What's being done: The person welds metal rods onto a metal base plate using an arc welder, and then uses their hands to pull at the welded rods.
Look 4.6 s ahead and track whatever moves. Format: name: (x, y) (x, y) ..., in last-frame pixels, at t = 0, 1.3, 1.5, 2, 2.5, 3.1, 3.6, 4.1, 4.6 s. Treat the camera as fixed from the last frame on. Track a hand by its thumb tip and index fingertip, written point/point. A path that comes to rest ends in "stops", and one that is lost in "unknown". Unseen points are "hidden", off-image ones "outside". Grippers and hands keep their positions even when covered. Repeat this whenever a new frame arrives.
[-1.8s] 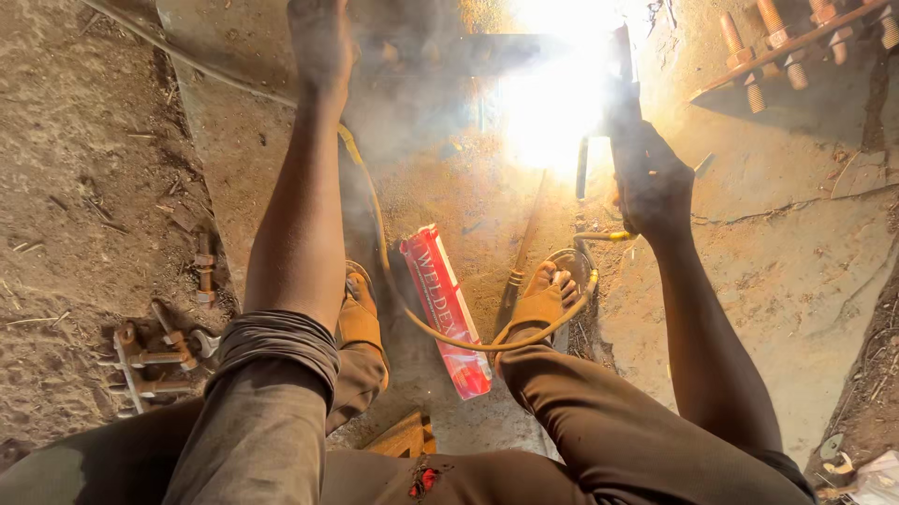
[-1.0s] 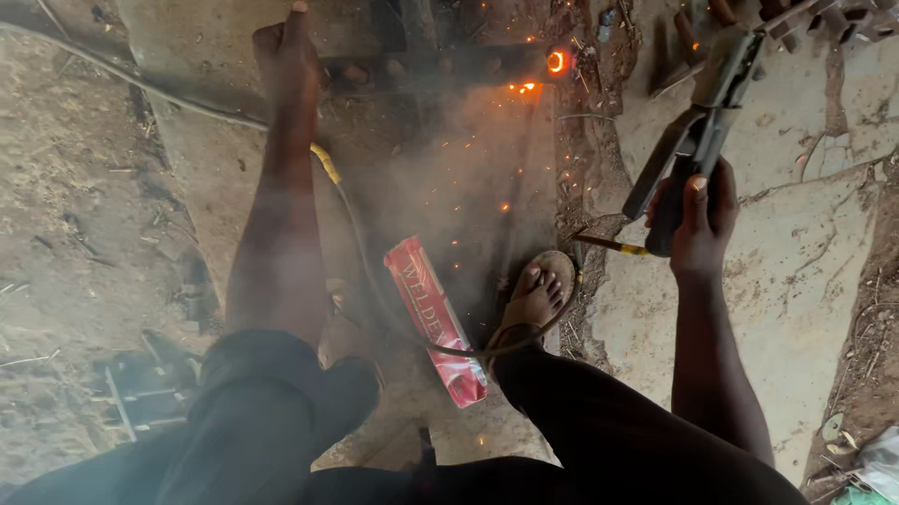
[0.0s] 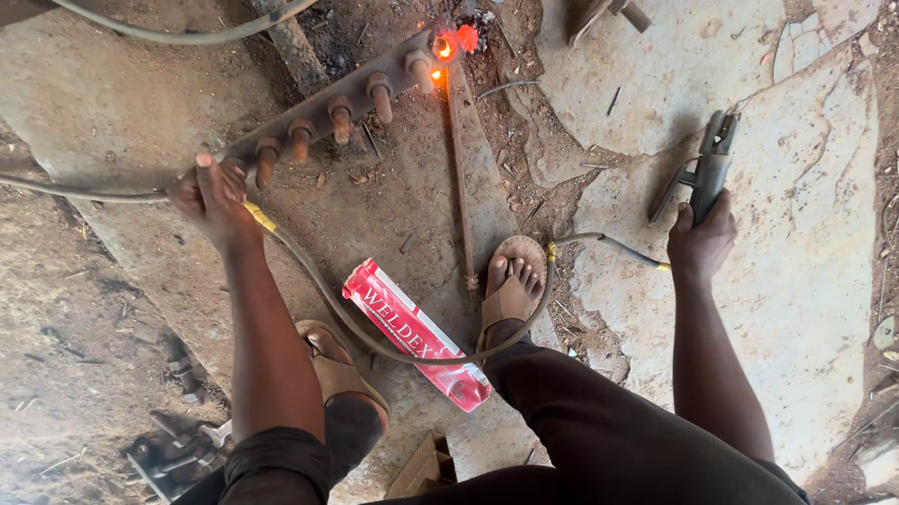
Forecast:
electrode holder: (707, 171) (533, 69) (519, 73) (530, 79) (545, 99) (542, 88) (535, 88) (527, 89) (514, 87)
flat metal bar with a row of bolts: (326, 112) (305, 127) (296, 124) (305, 124) (313, 116) (308, 111) (303, 112) (289, 117) (292, 117)
left hand: (201, 162)/(200, 178) (259, 184)/(279, 195) (254, 170)/(275, 189) (253, 167)/(268, 187) (254, 149)/(268, 165) (247, 141)/(264, 172) (249, 137)/(269, 162) stops
right hand: (685, 209)/(720, 191) (535, 143)/(564, 49) (523, 149)/(557, 58) (527, 148)/(556, 75) (522, 137)/(529, 77) (527, 145)/(546, 65) (518, 139)/(534, 70) (518, 136)/(530, 69) (502, 154)/(541, 69)

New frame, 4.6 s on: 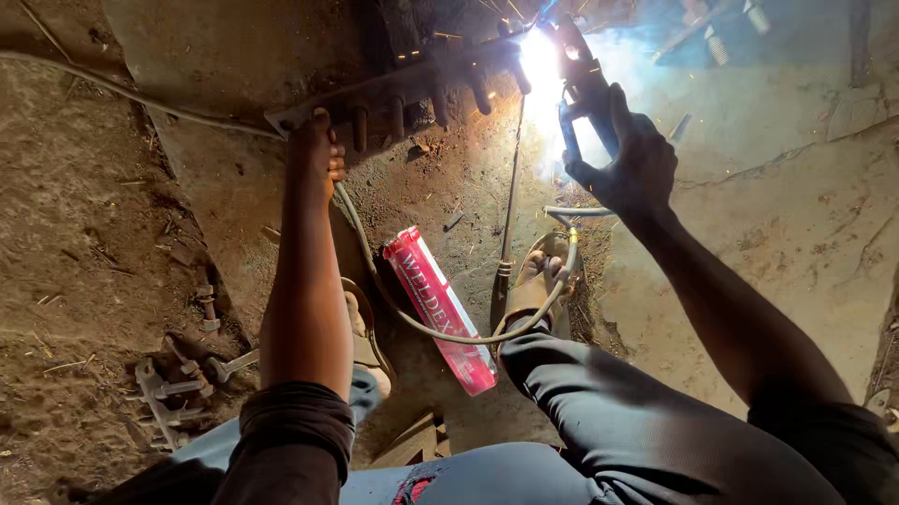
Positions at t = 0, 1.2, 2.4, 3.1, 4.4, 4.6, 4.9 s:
electrode holder: (590, 95) (761, 217) outside hidden (861, 216) (858, 217) (891, 224)
flat metal bar with a row of bolts: (400, 84) (650, 52) stops
welding electrode rod: hidden hidden hidden (127, 98) (743, 97) (730, 100) (737, 120)
left hand: (322, 112)/(329, 137) (314, 150)/(304, 153) (394, 214)/(393, 208) (79, 93)/(86, 79) (795, 91)/(819, 69) (809, 96)/(821, 83) (862, 129)/(852, 130)
right hand: (567, 157)/(620, 82) (744, 250)/(771, 230) outside outside (813, 288)/(796, 236) (806, 289)/(805, 237) (834, 298)/(862, 252)

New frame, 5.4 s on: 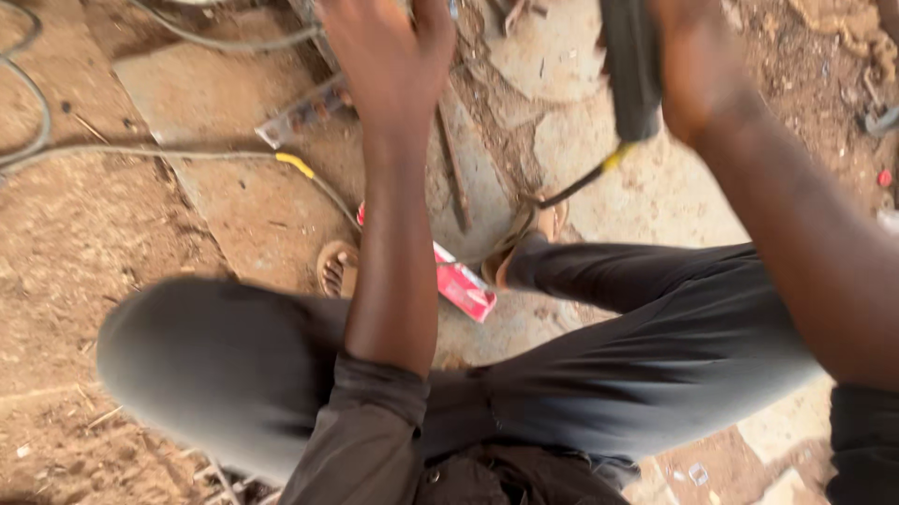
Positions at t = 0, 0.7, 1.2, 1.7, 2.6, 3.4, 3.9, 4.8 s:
electrode holder: (632, 63) (497, 151) (473, 147) (473, 145) stops
welding electrode rod: (415, 51) (469, 73) (447, 60) stops
right hand: outside/(622, 13) (464, 166)/(495, 147) (440, 165)/(470, 149) (441, 163)/(468, 147) (444, 164)/(471, 149) (444, 165)/(473, 151) (445, 162)/(469, 143) (444, 164)/(472, 150)

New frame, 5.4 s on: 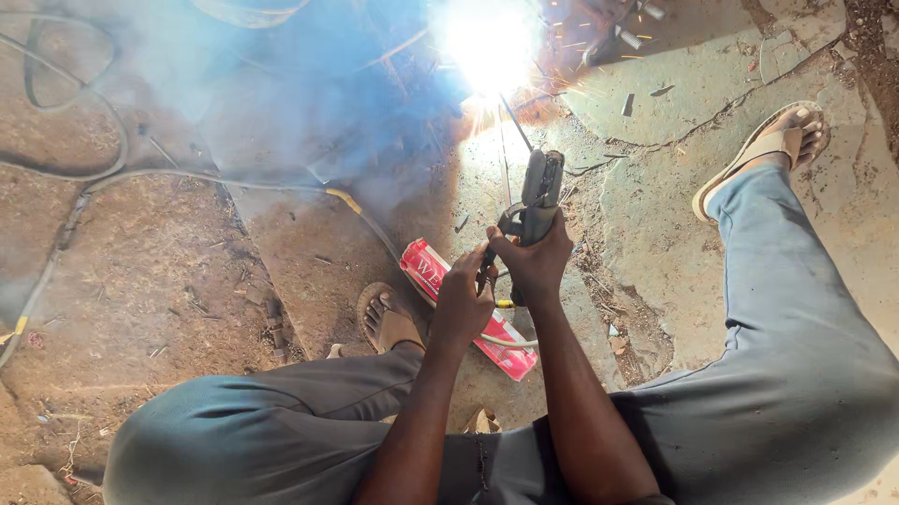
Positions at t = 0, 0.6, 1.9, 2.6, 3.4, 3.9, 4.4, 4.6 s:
left hand: (491, 268)/(486, 240) (491, 269)/(484, 239) (500, 274)/(484, 236) (501, 275)/(482, 234) (505, 277)/(479, 233) (503, 281)/(480, 232) stops
right hand: (492, 229)/(526, 216) (491, 229)/(524, 214) (497, 222)/(525, 209) (499, 219)/(525, 202) (498, 215)/(524, 203) stops

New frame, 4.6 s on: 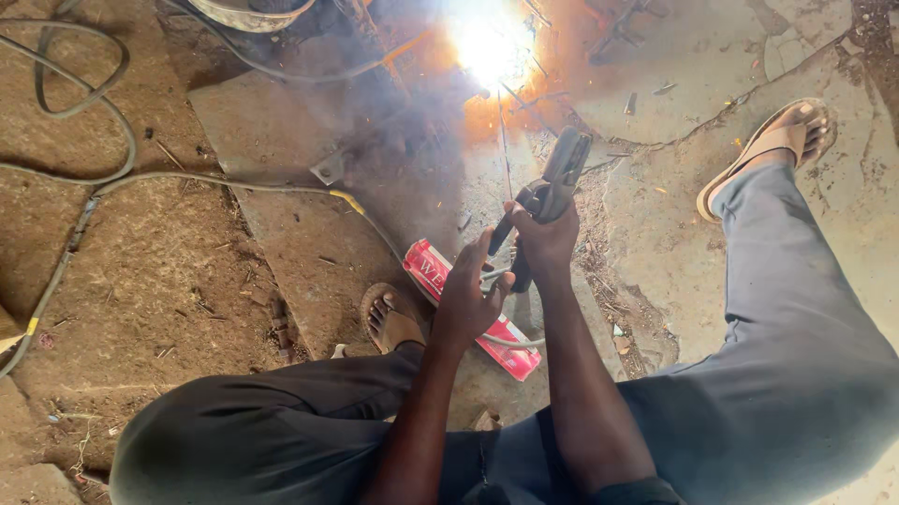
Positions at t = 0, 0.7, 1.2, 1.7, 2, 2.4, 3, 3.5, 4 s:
electrode holder: (551, 196) (547, 194) (547, 193) (541, 193) (542, 191) (542, 187) (545, 186) (542, 187) (536, 184)
right hand: (511, 203)/(531, 197) (508, 201)/(532, 192) (511, 202)/(533, 191) (503, 200)/(530, 192) (503, 198)/(530, 191) (505, 195)/(531, 181) (510, 195)/(533, 189) (505, 198)/(532, 186) (495, 197)/(525, 175)

